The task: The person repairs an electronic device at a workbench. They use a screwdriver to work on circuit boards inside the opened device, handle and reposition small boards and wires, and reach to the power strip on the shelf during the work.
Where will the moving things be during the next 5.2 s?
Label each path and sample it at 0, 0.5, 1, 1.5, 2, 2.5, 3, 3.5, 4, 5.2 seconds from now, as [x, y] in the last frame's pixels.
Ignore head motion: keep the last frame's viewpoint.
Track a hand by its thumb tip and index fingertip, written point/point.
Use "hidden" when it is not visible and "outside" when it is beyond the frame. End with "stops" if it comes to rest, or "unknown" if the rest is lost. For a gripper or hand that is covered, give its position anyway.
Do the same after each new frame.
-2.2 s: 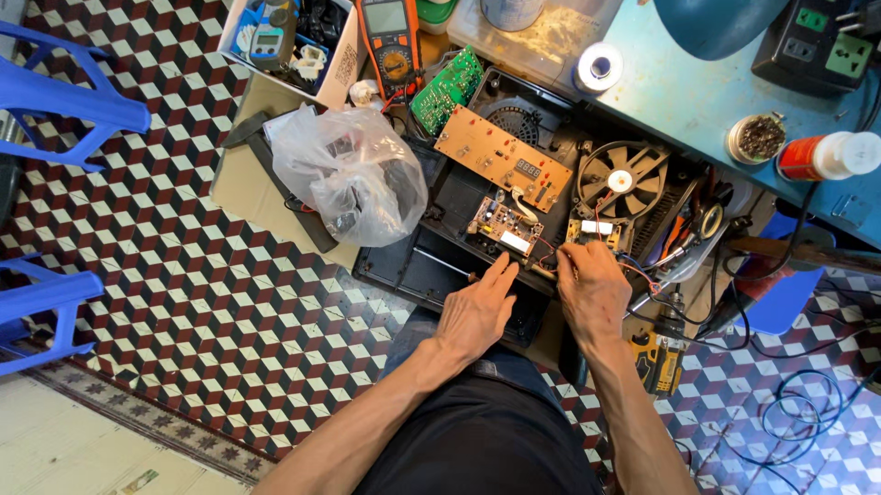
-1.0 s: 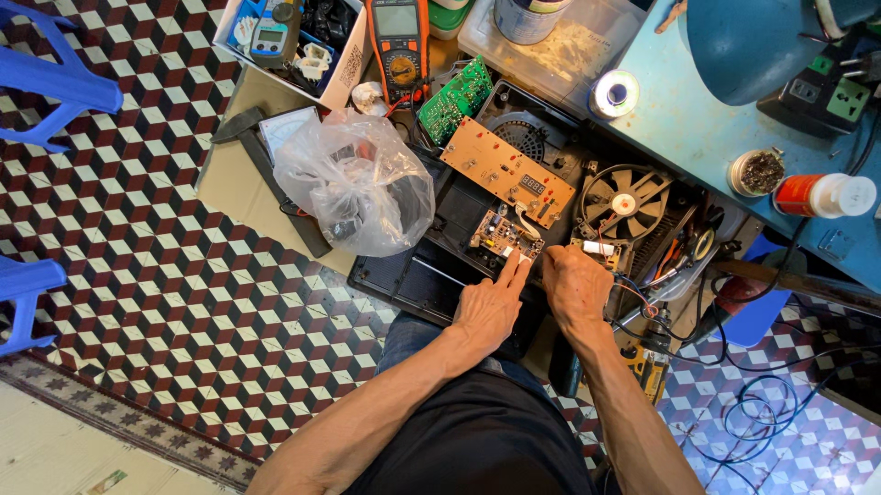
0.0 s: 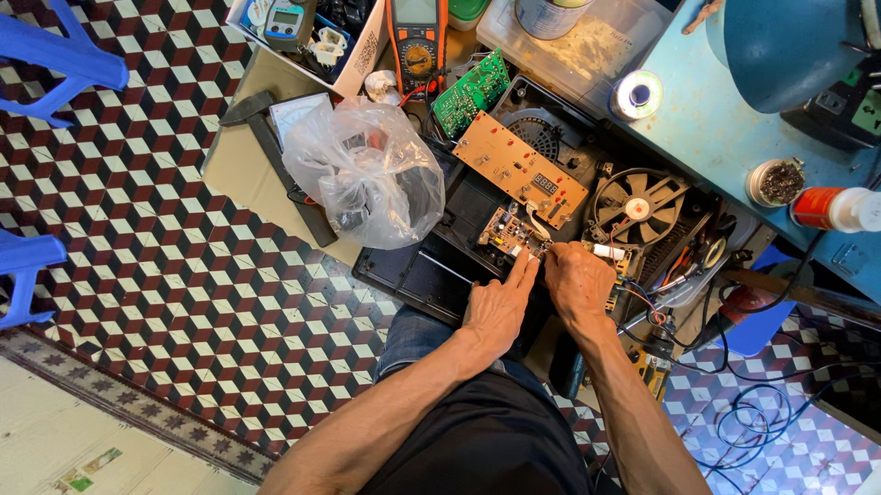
red and black wire with white connector: hidden hidden hidden [623, 260] [621, 291] [623, 292] [641, 299] [659, 297] [648, 290] [622, 292]
left hand: [514, 305]/[531, 257] [512, 311]/[529, 255] [517, 307]/[530, 256] [521, 306]/[532, 255] [519, 308]/[529, 254] [520, 307]/[529, 254] [565, 316]/[560, 278] [580, 296]/[575, 281] [570, 294]/[569, 278] [581, 286]/[577, 279]
right hand: [551, 253]/[554, 256] [553, 255]/[555, 258] [551, 246]/[553, 249] [626, 268]/[627, 263] [640, 291]/[634, 281] [645, 292]/[638, 284] [680, 290]/[674, 287] [695, 291]/[691, 283] [663, 283]/[659, 279] [613, 306]/[613, 297]

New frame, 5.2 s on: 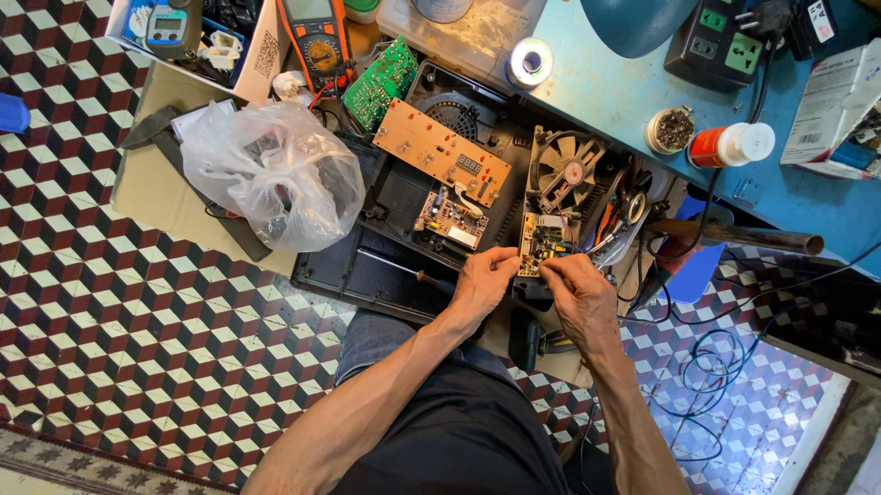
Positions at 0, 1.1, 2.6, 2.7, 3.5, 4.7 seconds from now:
red and black wire with white connector: [552, 257] [548, 252] [551, 249] [551, 249] [548, 247] [578, 265]
left hand: [518, 259]/[515, 254] [518, 252]/[521, 246] [526, 244]/[528, 241] [526, 244]/[529, 241] [522, 248]/[524, 243] [533, 251]/[530, 232]
right hand: [545, 271]/[545, 263] [543, 265]/[545, 254] [548, 267]/[550, 256] [546, 268]/[548, 255] [540, 271]/[544, 263] [580, 279]/[596, 263]

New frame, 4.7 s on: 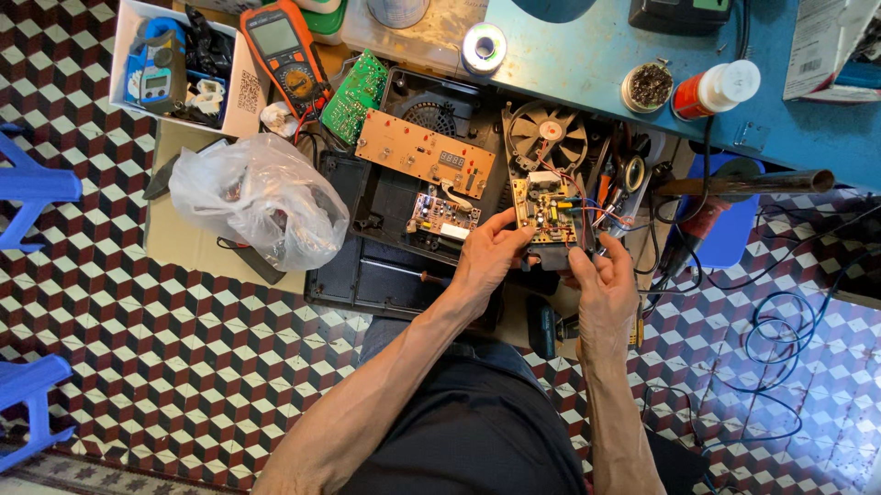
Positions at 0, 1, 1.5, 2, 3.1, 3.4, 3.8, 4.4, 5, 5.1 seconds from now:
yellow circuit board and cooling fan on black plastic base: [548, 173] [541, 189] [546, 189] [542, 200] [551, 211] [554, 212] [555, 213] [549, 211] [543, 193] [543, 188]
left hand: [529, 231]/[526, 214] [523, 247]/[527, 235] [526, 248]/[529, 234] [522, 258]/[524, 241] [528, 269]/[528, 251] [532, 271]/[528, 252] [534, 271]/[530, 253] [526, 273]/[526, 249] [518, 257]/[528, 241] [516, 253]/[530, 238]
right hand: [578, 252]/[598, 233] [537, 254]/[573, 252] [554, 261]/[573, 247] [554, 274]/[571, 261] [565, 288]/[581, 277] [568, 290]/[583, 282] [569, 288]/[583, 280] [567, 289]/[582, 278] [583, 282]/[592, 269] [585, 278]/[591, 264]

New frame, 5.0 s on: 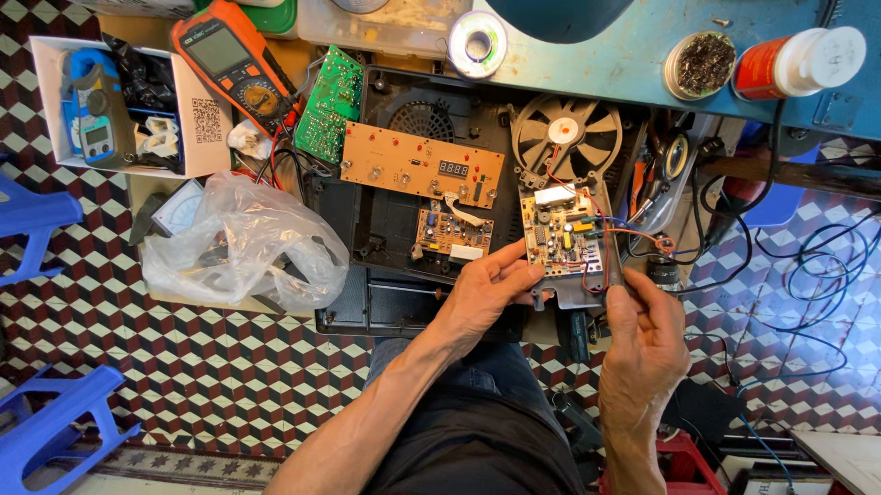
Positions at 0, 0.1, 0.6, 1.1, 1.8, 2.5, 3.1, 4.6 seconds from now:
left hand: [538, 269]/[548, 240] [536, 267]/[550, 239] [528, 262]/[544, 236] [542, 271]/[546, 241] [549, 273]/[548, 238] [538, 267]/[532, 235] [549, 282]/[523, 242] [423, 254]/[407, 236]
right hand: [617, 295]/[627, 275] [620, 293]/[627, 272] [617, 293]/[619, 272] [616, 298]/[618, 279] [616, 294]/[618, 277] [603, 278]/[606, 263] [598, 282]/[602, 267] [497, 266]/[508, 245]

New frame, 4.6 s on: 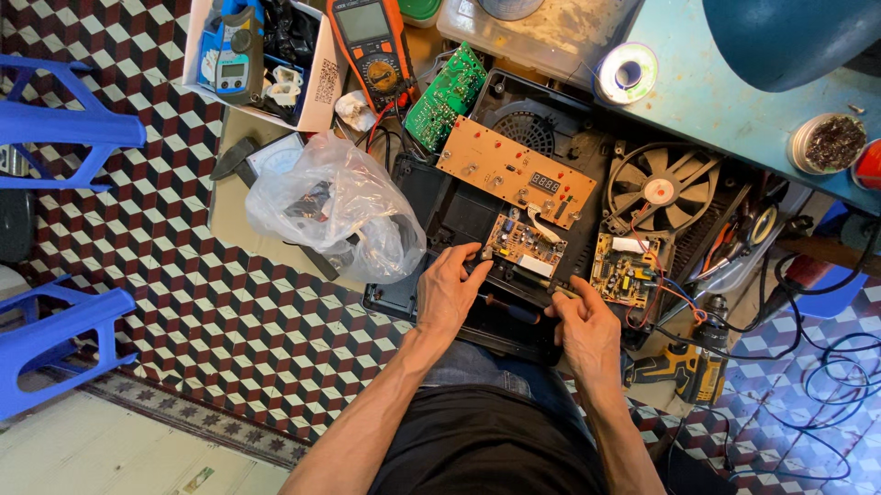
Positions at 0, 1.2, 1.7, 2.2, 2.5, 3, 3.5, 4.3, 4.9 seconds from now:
right hand: [558, 296]/[569, 278] [556, 290]/[564, 274] [549, 286]/[556, 275] [549, 285]/[549, 274] [552, 286]/[550, 275] [552, 286]/[550, 273] [548, 289]/[549, 275] [548, 282]/[568, 259] [533, 287]/[549, 255]

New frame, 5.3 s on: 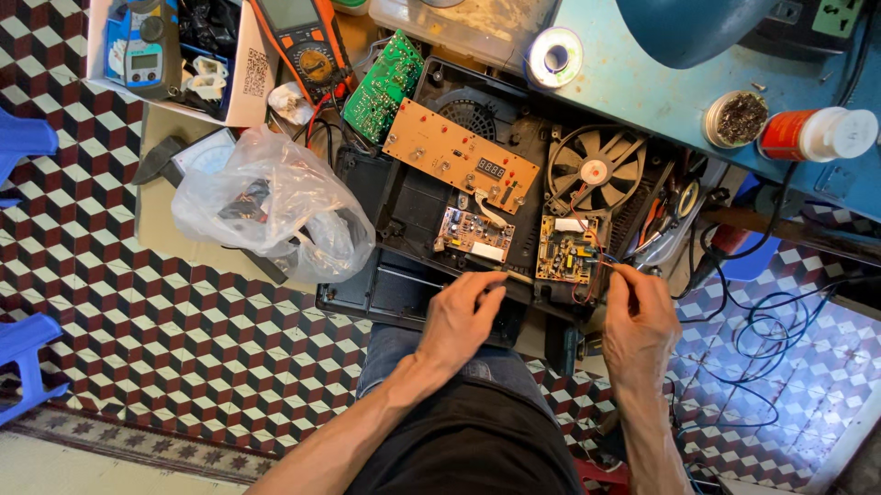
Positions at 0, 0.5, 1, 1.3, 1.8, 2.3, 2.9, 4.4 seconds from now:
yellow circuit board and cooling fan on black plastic base: [581, 210] [577, 200] [573, 185] [572, 186] [592, 195] [603, 204] [602, 210] [588, 209]
red and black wire with white connector: [597, 275] [581, 264] [564, 254] [562, 254] [566, 255] [566, 258] [563, 258] [505, 230]
left hand: [497, 292]/[497, 274] [528, 277]/[528, 255] [549, 269]/[533, 251] [554, 262]/[548, 240] [550, 267]/[555, 239] [550, 264]/[551, 234] [545, 269]/[550, 241] [491, 240]/[493, 225]
right hand: [612, 278]/[610, 267] [551, 272]/[555, 270] [564, 266]/[567, 256] [563, 269]/[566, 257] [565, 276]/[565, 262] [567, 274]/[569, 265] [562, 271]/[565, 264] [507, 228]/[507, 227]

